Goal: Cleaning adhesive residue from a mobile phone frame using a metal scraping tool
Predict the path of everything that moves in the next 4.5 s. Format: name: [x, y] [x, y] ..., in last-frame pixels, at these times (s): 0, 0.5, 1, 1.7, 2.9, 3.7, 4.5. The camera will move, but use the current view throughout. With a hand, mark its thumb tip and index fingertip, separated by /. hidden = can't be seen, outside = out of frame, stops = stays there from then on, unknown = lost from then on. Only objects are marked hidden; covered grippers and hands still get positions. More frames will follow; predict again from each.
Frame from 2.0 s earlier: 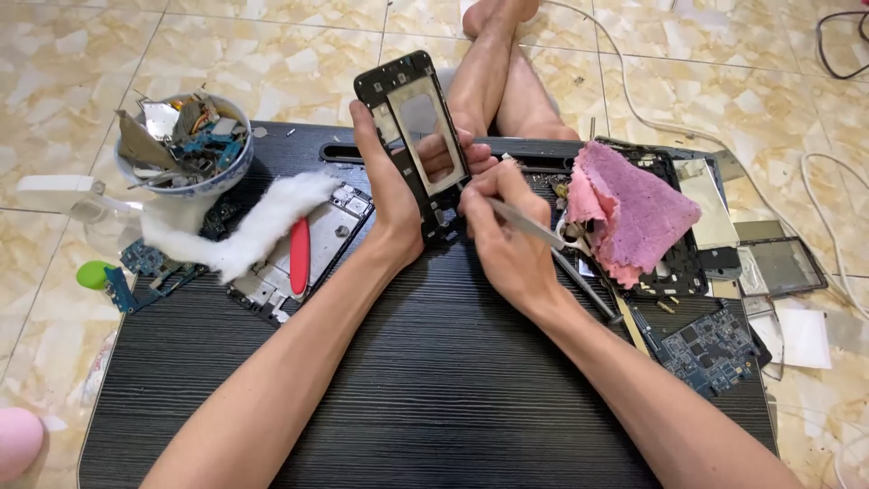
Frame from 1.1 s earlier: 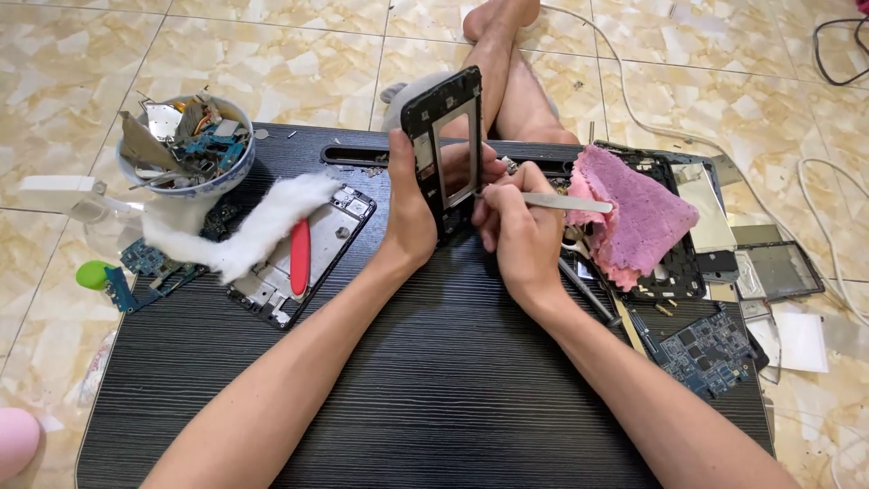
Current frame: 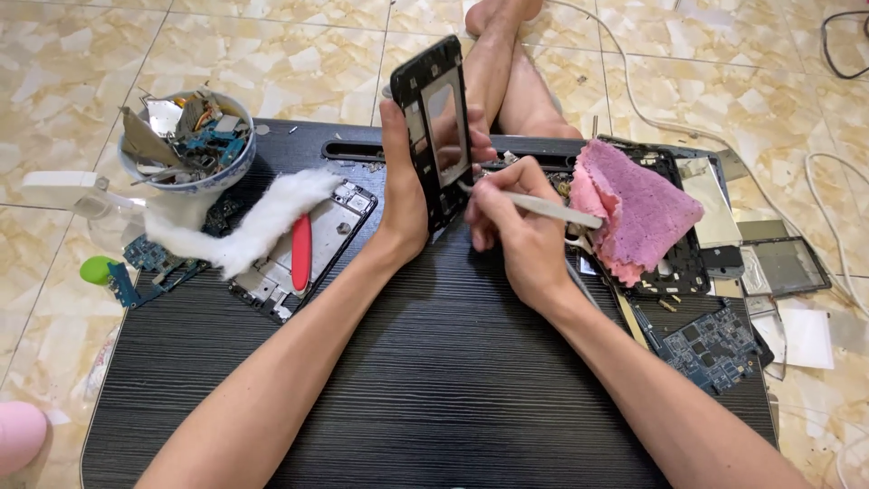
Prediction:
metal tweezers (scraping tool): [536, 205] [527, 201] [547, 176] [535, 185] [537, 198] stops
left hand: [381, 101]/[482, 110] [387, 118]/[485, 119] [391, 108]/[485, 120] [386, 113]/[482, 121] [393, 116]/[484, 128] stops
right hand: [481, 186]/[484, 188] [479, 193]/[491, 183] [498, 170]/[501, 165] [485, 185]/[501, 170] [492, 186]/[501, 193] [486, 192]/[499, 201] [490, 187]/[502, 194]

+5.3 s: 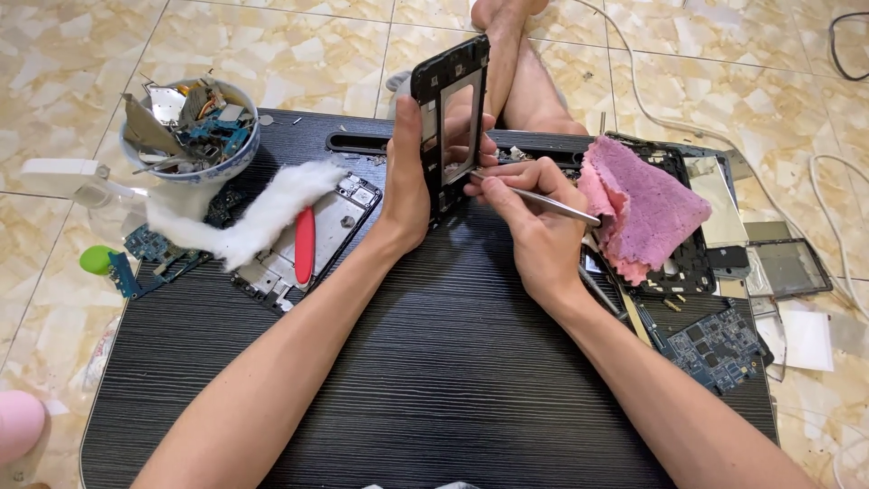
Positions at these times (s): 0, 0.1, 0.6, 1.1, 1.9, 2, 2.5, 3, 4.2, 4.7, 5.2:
right hand: [492, 186]/[505, 197] [491, 184]/[504, 195] [495, 180]/[499, 184] [495, 178]/[503, 188] [485, 193]/[495, 203] [495, 183]/[503, 191] [491, 185]/[503, 197] [488, 188]/[498, 200] [478, 195]/[483, 201] [485, 187]/[494, 196] [490, 182]/[502, 194]

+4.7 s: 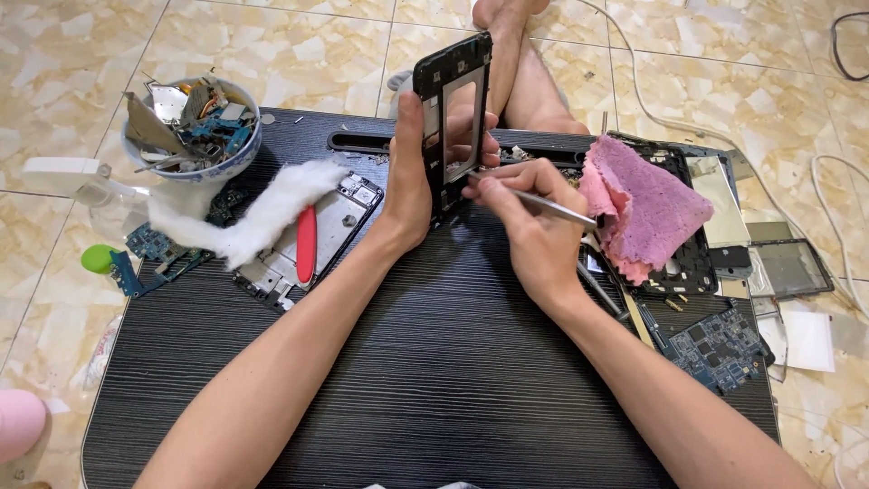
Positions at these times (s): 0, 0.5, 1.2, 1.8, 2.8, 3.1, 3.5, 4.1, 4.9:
metal tweezers (scraping tool): [535, 200] [540, 196] [541, 197] [533, 202] [536, 202] [521, 214] [529, 209] [526, 212] [517, 216]
right hand: [487, 185]/[496, 194] [492, 180]/[504, 192] [493, 180]/[503, 191] [482, 188]/[486, 193] [488, 184]/[491, 191] [471, 198]/[475, 199] [482, 185]/[486, 201] [482, 189]/[485, 200] [466, 197]/[475, 209]

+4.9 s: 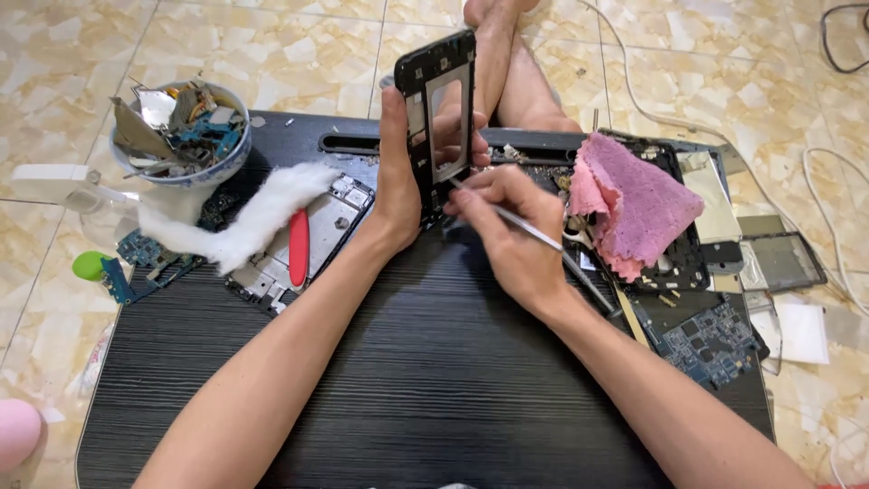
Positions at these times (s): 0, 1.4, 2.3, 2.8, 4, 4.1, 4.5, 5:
right hand: [458, 198]/[467, 209] [464, 197]/[468, 205] [467, 197]/[470, 202] [463, 201]/[467, 209] [458, 201]/[460, 201] [463, 197]/[464, 190] [458, 202]/[460, 205] [461, 203]/[458, 197]

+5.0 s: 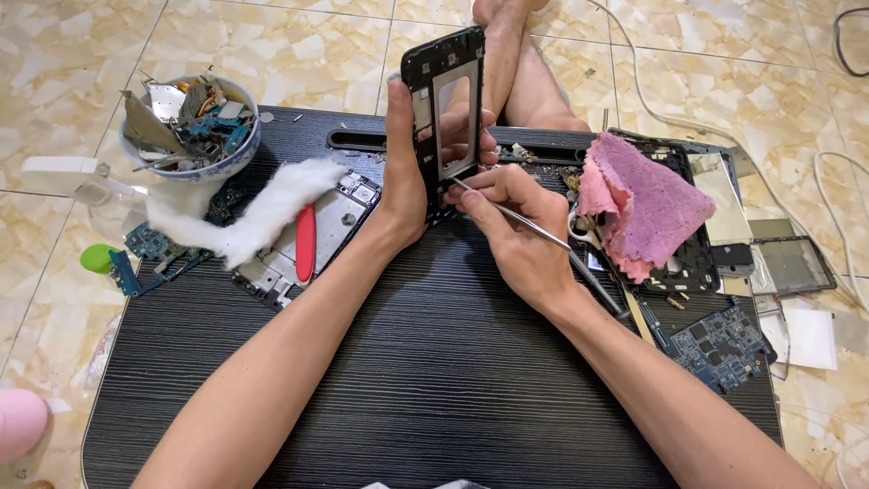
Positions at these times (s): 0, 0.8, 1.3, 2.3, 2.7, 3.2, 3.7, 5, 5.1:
right hand: [467, 199]/[464, 192] [471, 193]/[472, 194] [467, 196]/[470, 200] [468, 199]/[469, 209] [473, 193]/[471, 189] [469, 198]/[466, 191] [464, 201]/[462, 196] [477, 191]/[491, 210] [478, 190]/[492, 209]

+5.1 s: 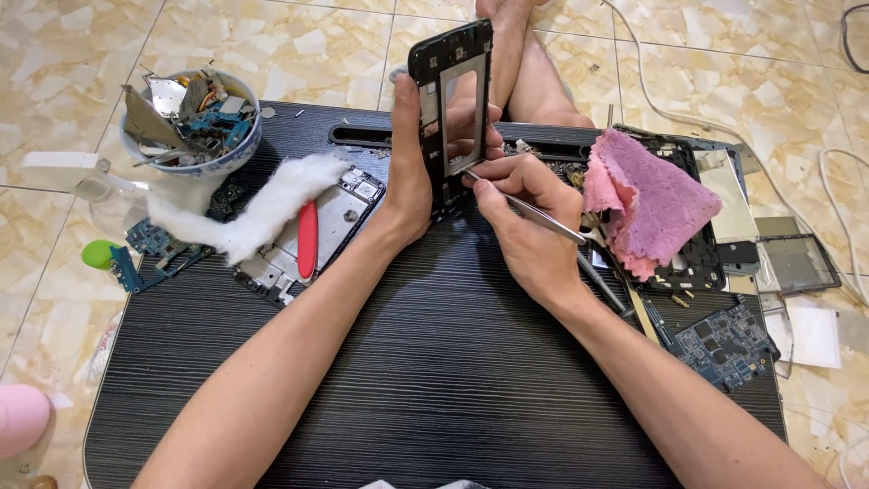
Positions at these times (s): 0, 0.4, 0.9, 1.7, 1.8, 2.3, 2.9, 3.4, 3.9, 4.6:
metal tweezers (scraping tool): [527, 208] [519, 214] [523, 211] [527, 210] [525, 211] [520, 214] [520, 215] [521, 216] [511, 221] [510, 222]

